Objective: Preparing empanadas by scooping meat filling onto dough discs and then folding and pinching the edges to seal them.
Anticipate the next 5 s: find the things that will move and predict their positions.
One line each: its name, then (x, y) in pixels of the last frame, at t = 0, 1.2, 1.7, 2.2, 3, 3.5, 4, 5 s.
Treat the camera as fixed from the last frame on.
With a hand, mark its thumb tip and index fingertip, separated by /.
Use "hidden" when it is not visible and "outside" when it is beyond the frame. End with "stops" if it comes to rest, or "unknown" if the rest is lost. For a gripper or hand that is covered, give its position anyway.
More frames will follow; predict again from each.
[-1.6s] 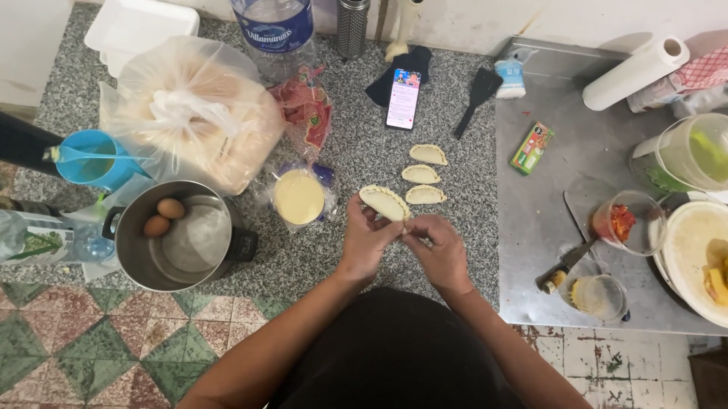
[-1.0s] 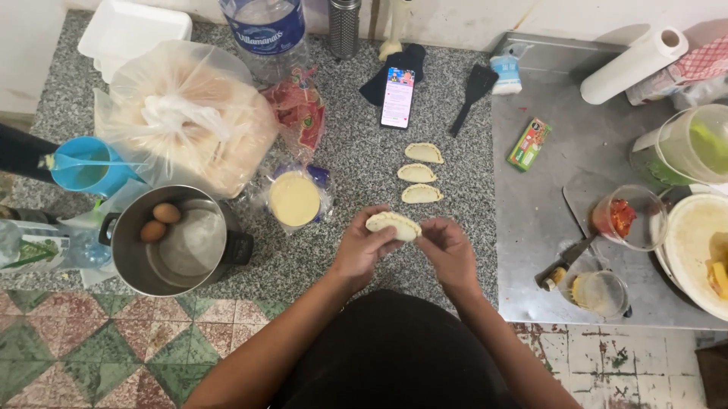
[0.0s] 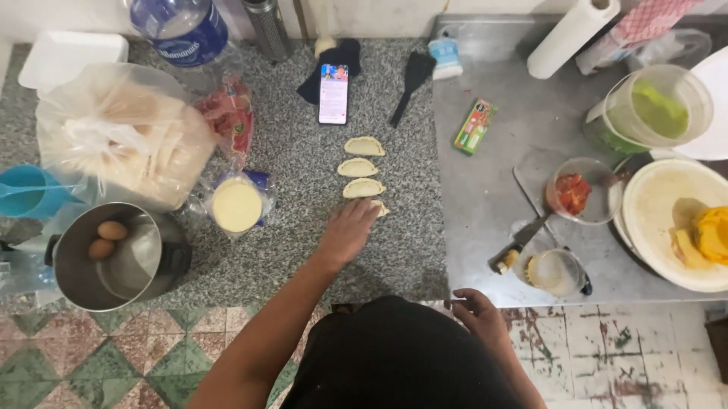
dough disc / empanada: (237, 204) (237, 204) (237, 204) (234, 198) (190, 193) (225, 237) (270, 229) (430, 352)
left hand: (363, 225)/(378, 205) (249, 226)/(246, 215) (268, 214)/(262, 202) (257, 205)/(258, 211) (183, 186)/(190, 190) (238, 206)/(247, 210) (274, 230)/(278, 231) (227, 179)/(221, 182)

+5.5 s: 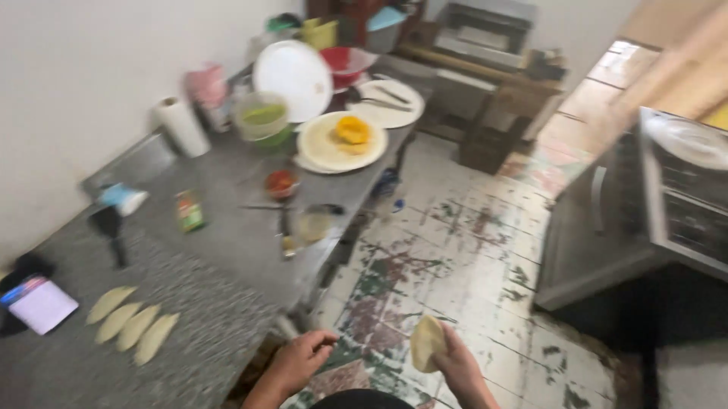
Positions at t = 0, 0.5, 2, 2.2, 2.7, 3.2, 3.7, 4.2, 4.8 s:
dough disc / empanada: (427, 343) (520, 314) outside outside outside outside outside outside outside
left hand: (328, 344)/(338, 342) (503, 296)/(524, 310) outside outside (725, 206)/outside outside outside outside outside
right hand: (434, 359)/(428, 320) (561, 328)/(537, 287) outside outside outside outside outside outside outside

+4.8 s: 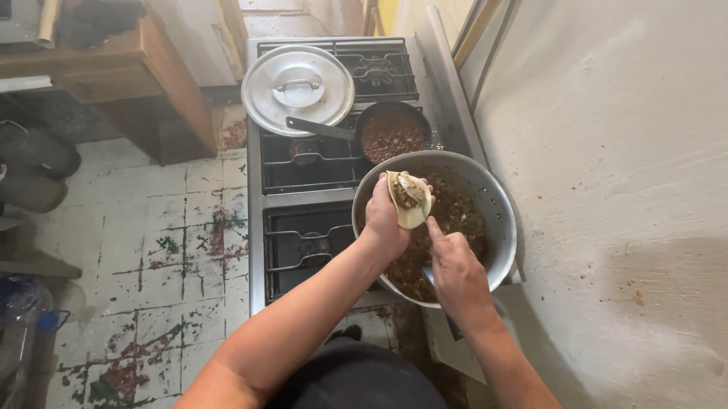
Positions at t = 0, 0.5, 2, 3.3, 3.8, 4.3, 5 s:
dough disc / empanada: (409, 200) (397, 203) (300, 315) outside outside outside outside
metal spoon: (424, 212) (410, 218) hidden hidden hidden hidden hidden
left hand: (382, 176)/(407, 174) (369, 176)/(403, 177) (264, 284)/(319, 274) outside outside outside outside
right hand: (436, 251)/(427, 220) (440, 258)/(425, 227) (353, 306)/(344, 302) outside outside outside outside

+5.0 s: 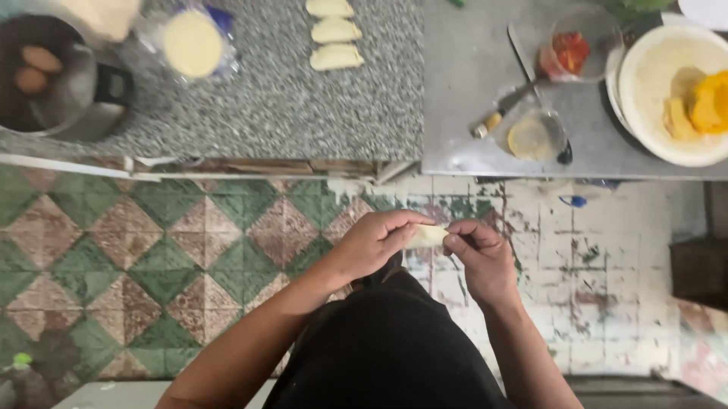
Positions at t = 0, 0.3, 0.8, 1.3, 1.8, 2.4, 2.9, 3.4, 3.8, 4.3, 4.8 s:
dough disc / empanada: (427, 235) (397, 175) (344, 89) (303, 48) (289, 43) (310, 44) (328, 41) (336, 41) (325, 45) (323, 52) (323, 52)
left hand: (413, 223)/(433, 214) (384, 162)/(402, 153) (332, 72)/(338, 73) (291, 36)/(296, 38) (272, 26)/(273, 34) (292, 39)/(294, 27) (301, 36)/(305, 12) (306, 26)/(308, 9) (305, 22)/(314, 28) (303, 30)/(311, 36) (307, 34)/(315, 39)
right hand: (447, 236)/(447, 232) (416, 172)/(415, 170) (355, 74)/(350, 77) (316, 44)/(314, 52) (298, 43)/(291, 39) (320, 38)/(316, 48) (343, 39)/(343, 38) (359, 50)/(358, 56) (341, 45)/(341, 48) (345, 63)/(348, 64) (335, 66)/(339, 41)

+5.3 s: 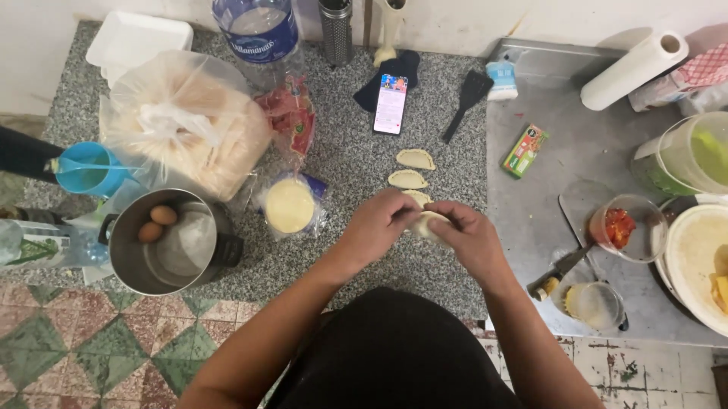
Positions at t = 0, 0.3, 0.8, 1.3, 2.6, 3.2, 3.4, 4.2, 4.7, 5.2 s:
dough disc / empanada: (428, 225) (431, 223) (417, 229) (408, 245) (407, 245) (404, 243) (403, 244) (409, 234) (410, 232) (405, 229)
left hand: (416, 214)/(418, 210) (413, 208)/(417, 199) (421, 220)/(422, 224) (420, 235)/(418, 242) (414, 220)/(415, 228) (404, 215)/(409, 223) (402, 216)/(406, 224) (426, 258)/(406, 217) (420, 260)/(403, 216) (419, 256)/(398, 218)
right hand: (428, 219)/(427, 214) (437, 213)/(435, 209) (431, 220)/(430, 216) (426, 227)/(421, 220) (419, 235)/(426, 230) (415, 235)/(421, 229) (410, 240)/(416, 237) (421, 239)/(428, 230) (420, 243)/(428, 237) (420, 241)/(428, 237)

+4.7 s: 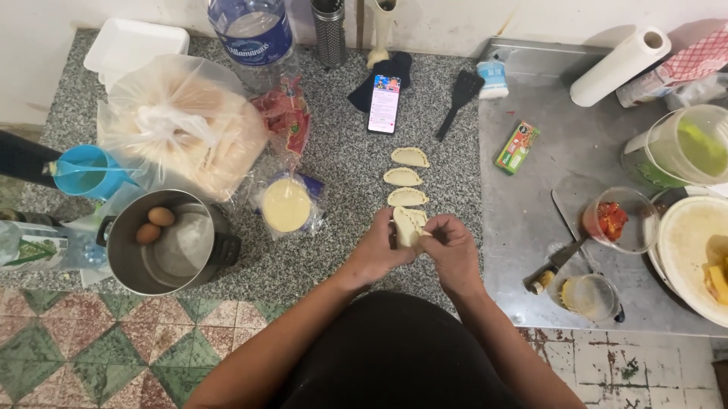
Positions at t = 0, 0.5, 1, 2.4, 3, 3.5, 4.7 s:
dough disc / empanada: (406, 227) (401, 224) (396, 220) (399, 215) (392, 208) (397, 211) (409, 242)
left hand: (417, 253)/(399, 212) (415, 249)/(394, 213) (412, 243)/(387, 209) (414, 241)/(388, 200) (406, 233)/(380, 197) (399, 221)/(387, 198) (411, 231)/(415, 215)
right hand: (417, 238)/(425, 232) (417, 236)/(424, 232) (413, 238)/(418, 234) (416, 233)/(425, 227) (414, 233)/(422, 230) (414, 231)/(423, 224) (499, 351)/(497, 343)

